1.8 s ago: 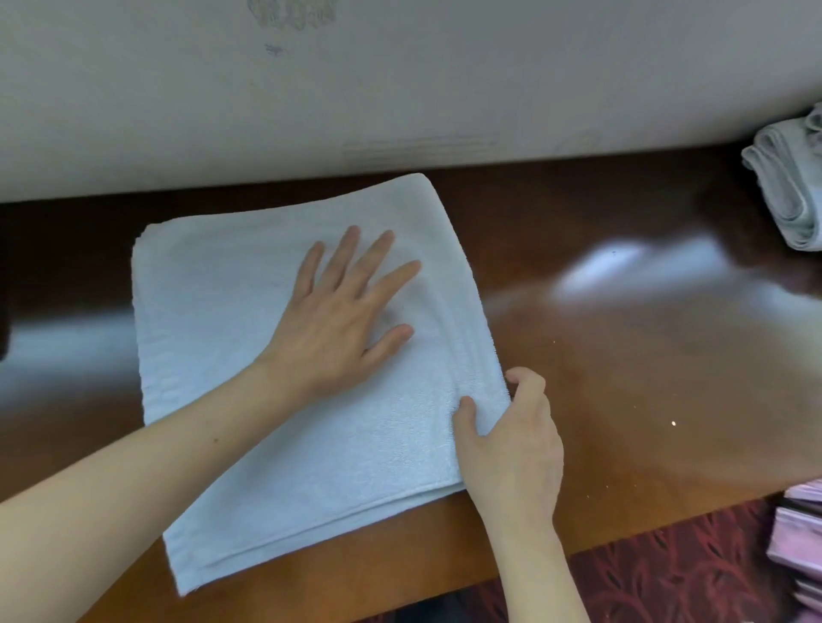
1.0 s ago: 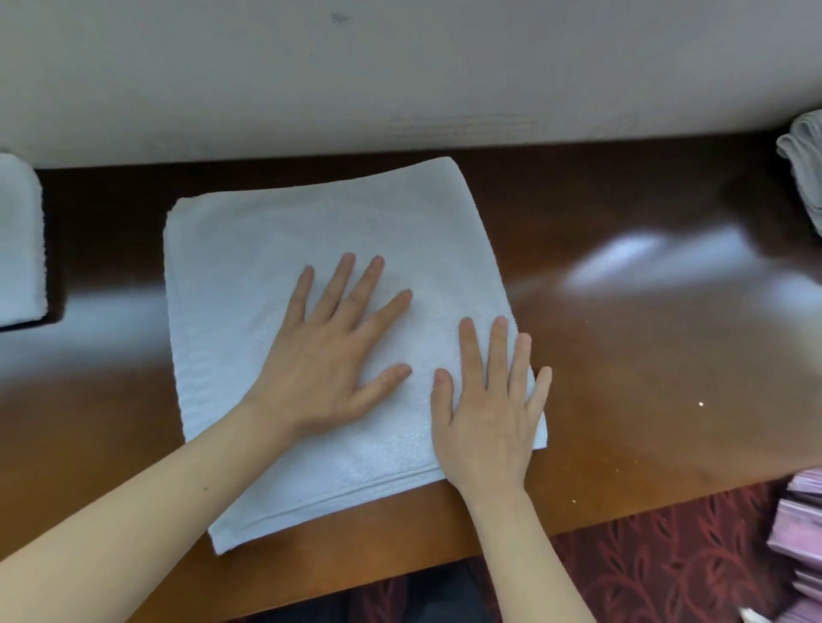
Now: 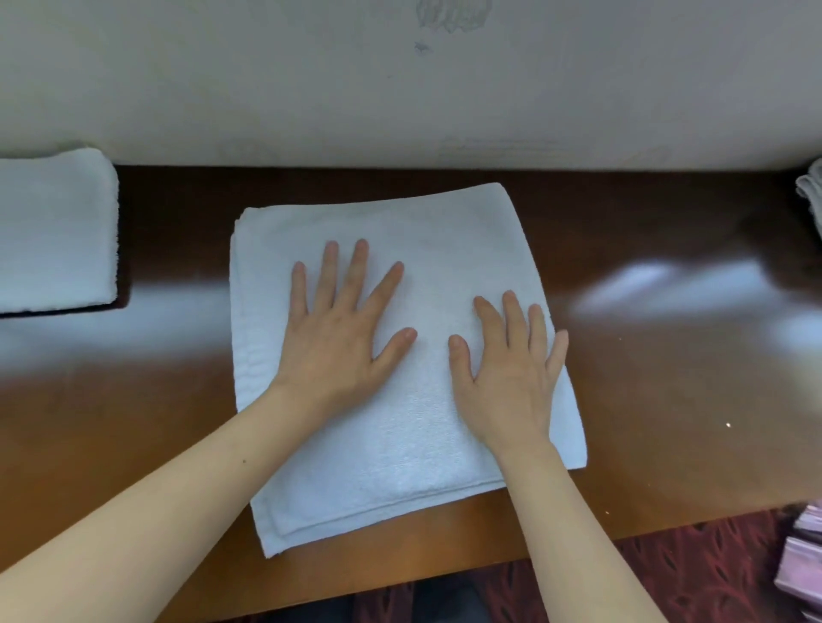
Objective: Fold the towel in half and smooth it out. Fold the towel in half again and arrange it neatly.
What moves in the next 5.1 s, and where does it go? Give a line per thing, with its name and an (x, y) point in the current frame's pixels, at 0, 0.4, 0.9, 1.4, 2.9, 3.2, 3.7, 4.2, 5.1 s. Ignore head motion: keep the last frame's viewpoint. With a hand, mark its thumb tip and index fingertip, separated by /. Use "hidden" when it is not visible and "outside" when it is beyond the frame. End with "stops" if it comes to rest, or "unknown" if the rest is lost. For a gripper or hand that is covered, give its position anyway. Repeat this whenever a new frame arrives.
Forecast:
white towel: (396, 360) (405, 357) (416, 356) (439, 399) (438, 323) (427, 297) (431, 294) (440, 300) (107, 314)
left hand: (407, 327)/(390, 261) (405, 302)/(404, 244) (421, 375)/(395, 305) (428, 376)/(398, 316) (339, 249)/(328, 245) (315, 218)/(304, 219) (439, 263)/(422, 223) (326, 246)/(301, 222) outside
right hand: (465, 335)/(485, 294) (455, 334)/(475, 298) (484, 313)/(469, 269) (467, 367)/(467, 317) (521, 253)/(544, 252) (503, 224)/(529, 229) (453, 259)/(458, 223) (526, 263)/(546, 230) (296, 187)/(327, 206)

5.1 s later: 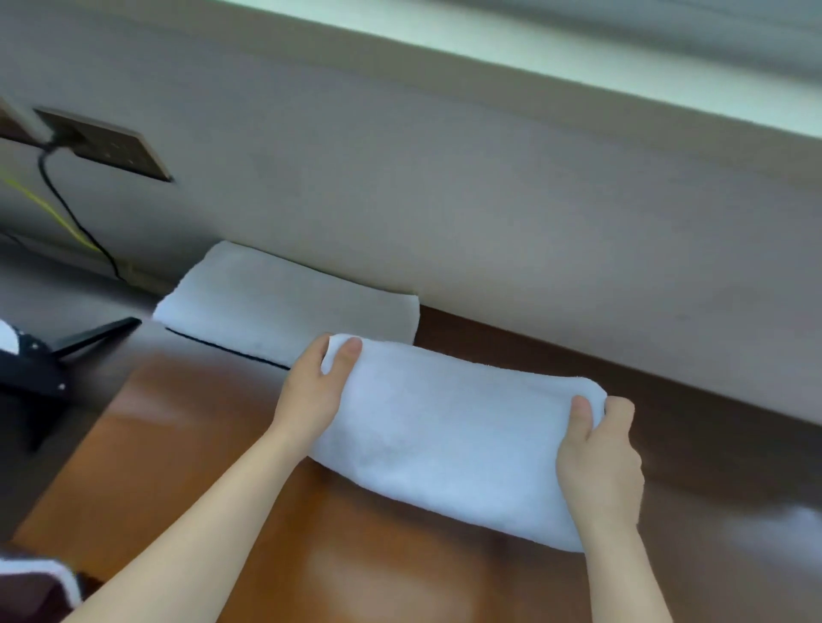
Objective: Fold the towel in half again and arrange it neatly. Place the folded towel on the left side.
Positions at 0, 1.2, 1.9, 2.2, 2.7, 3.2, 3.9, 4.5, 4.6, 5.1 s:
white towel: (452, 439) (298, 307) (304, 318) (308, 319) (300, 311) stops
left hand: (356, 336)/(355, 342) (227, 230)/(217, 227) (224, 268)/(208, 260) (225, 276)/(203, 263) (321, 312)/(330, 277) (311, 311)/(317, 269) (457, 414)/(478, 356) outside unknown
right hand: (588, 397)/(596, 410) (413, 297)/(417, 311) (403, 323)/(426, 327) (408, 323)/(428, 326) (342, 315)/(366, 287) (328, 316)/(356, 285) (501, 413)/(549, 386) unknown

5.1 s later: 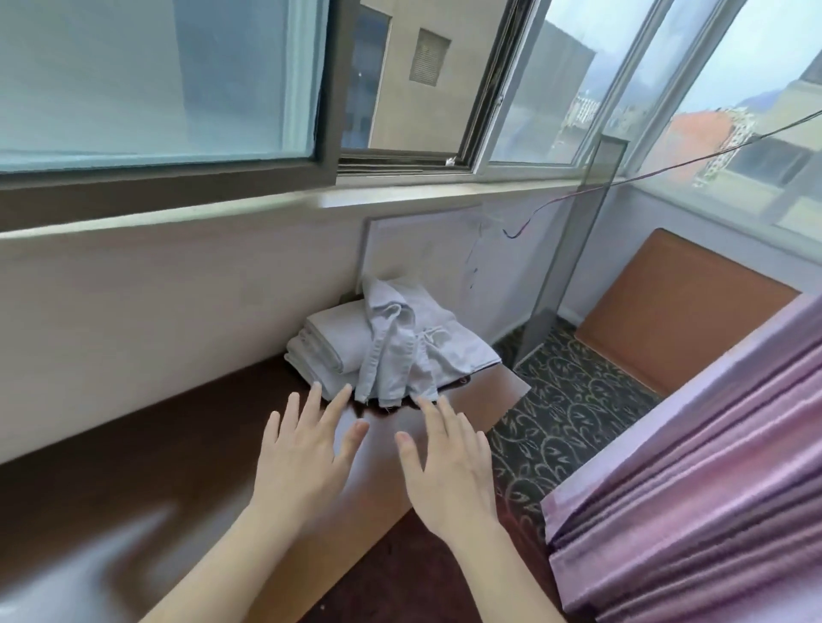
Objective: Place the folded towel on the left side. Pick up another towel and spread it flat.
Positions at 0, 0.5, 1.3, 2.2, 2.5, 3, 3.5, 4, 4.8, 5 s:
white towel: (421, 360) (421, 360) (431, 354) (358, 432) (217, 546) outside outside outside outside outside
left hand: (360, 421)/(345, 378) (417, 347)/(398, 329) (420, 378)/(425, 354) (332, 430)/(318, 427) (180, 538)/(141, 576) outside outside outside outside outside
right hand: (405, 432)/(425, 388) (434, 360)/(443, 345) (441, 352)/(441, 348) (361, 372)/(367, 379) (221, 441)/(231, 454) (9, 447)/(38, 457) outside outside outside outside/(26, 530)

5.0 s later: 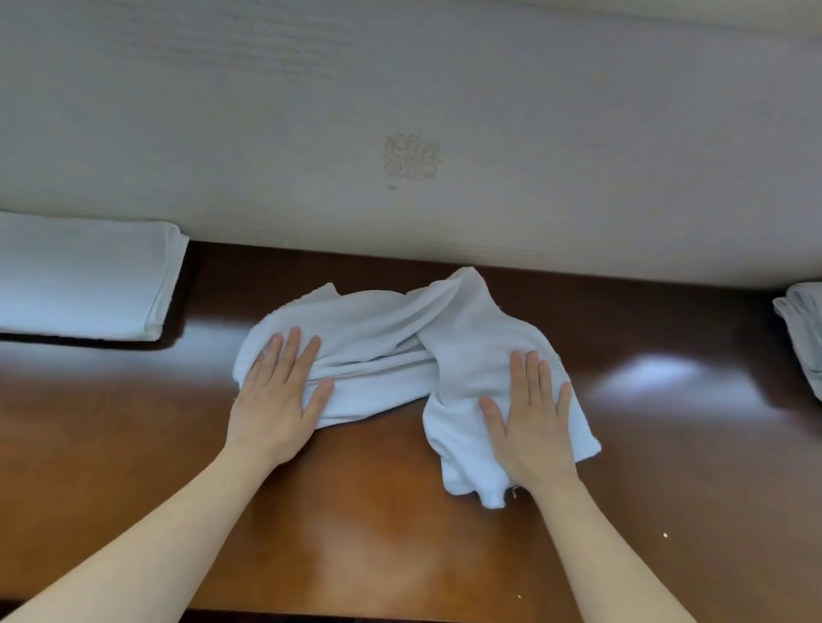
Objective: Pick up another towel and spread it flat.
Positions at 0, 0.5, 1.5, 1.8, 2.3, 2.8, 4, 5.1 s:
white towel: (417, 360) (417, 362) (468, 335) (480, 323) (496, 324) (506, 349) (558, 359) (513, 375)
left hand: (327, 379)/(312, 334) (402, 376)/(388, 330) (638, 358)/(624, 312) (638, 356)/(634, 309) (644, 355)/(639, 307) (659, 362)/(650, 312) (722, 398)/(729, 358) (581, 511)/(613, 463)
right hand: (487, 396)/(522, 351) (489, 390)/(547, 384) (635, 332)/(645, 311) (629, 410)/(667, 403) (650, 394)/(680, 376) (764, 436)/(765, 454) (773, 467)/(790, 442) (667, 393)/(682, 358)

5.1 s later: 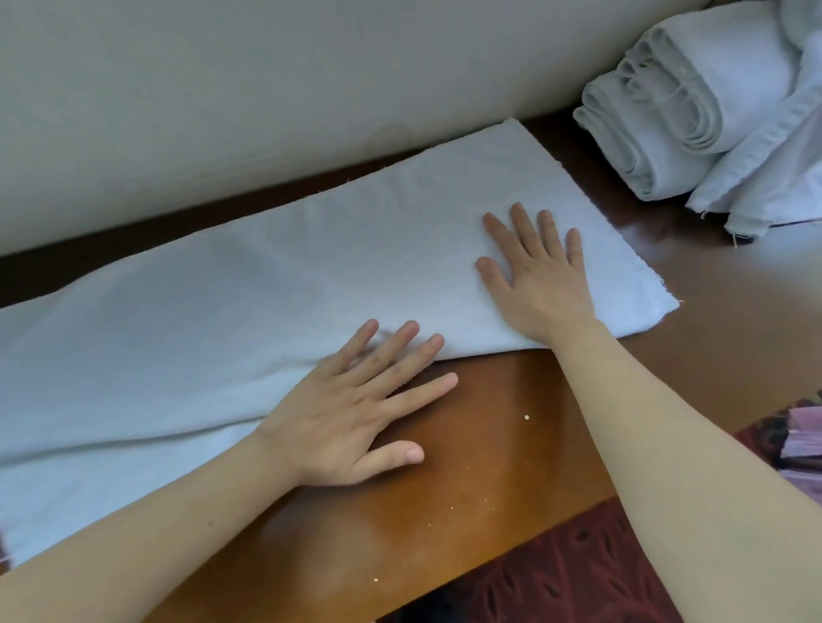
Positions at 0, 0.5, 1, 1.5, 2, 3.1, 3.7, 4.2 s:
white towel: (302, 315) (269, 349) (247, 381) (290, 361) (319, 345) (305, 370) (348, 359) (275, 351)
left hand: (421, 441)/(443, 366) (393, 542)/(441, 456) (404, 574)/(444, 494) (455, 517)/(471, 433) (555, 412)/(565, 344) (369, 395)/(360, 350) (181, 500)/(167, 433) (57, 496)/(40, 418)
right hand: (487, 258)/(492, 212) (484, 261)/(489, 215) (485, 260)/(489, 214) (584, 273)/(610, 244) (610, 272)/(637, 229) (385, 317)/(394, 253) (197, 376)/(201, 308) (61, 374)/(64, 308)

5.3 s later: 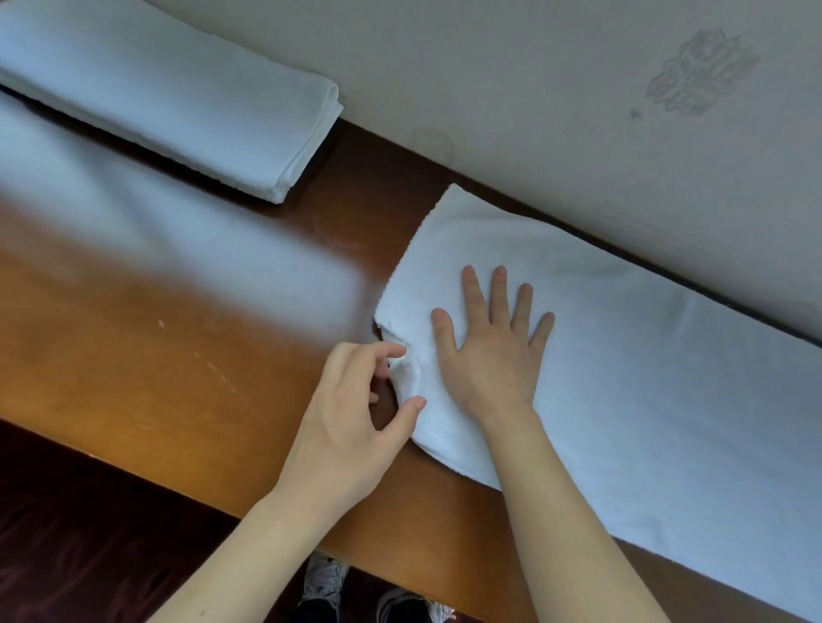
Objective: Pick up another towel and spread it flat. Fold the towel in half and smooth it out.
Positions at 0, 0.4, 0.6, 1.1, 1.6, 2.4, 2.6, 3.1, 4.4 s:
white towel: (655, 417) (631, 417) (636, 418) (602, 400) (602, 400) (602, 400) (602, 400) (650, 427) (528, 383)
left hand: (418, 401)/(407, 353) (359, 391)/(356, 356) (354, 385)/(351, 346) (450, 300)/(452, 248) (473, 307)/(446, 253) outside outside outside (619, 151)/(567, 182)
right hand: (442, 310)/(476, 266) (427, 311)/(463, 265) (460, 274)/(502, 236) (459, 238)/(471, 196) (620, 314)/(643, 278) outside outside outside (515, 346)/(529, 348)

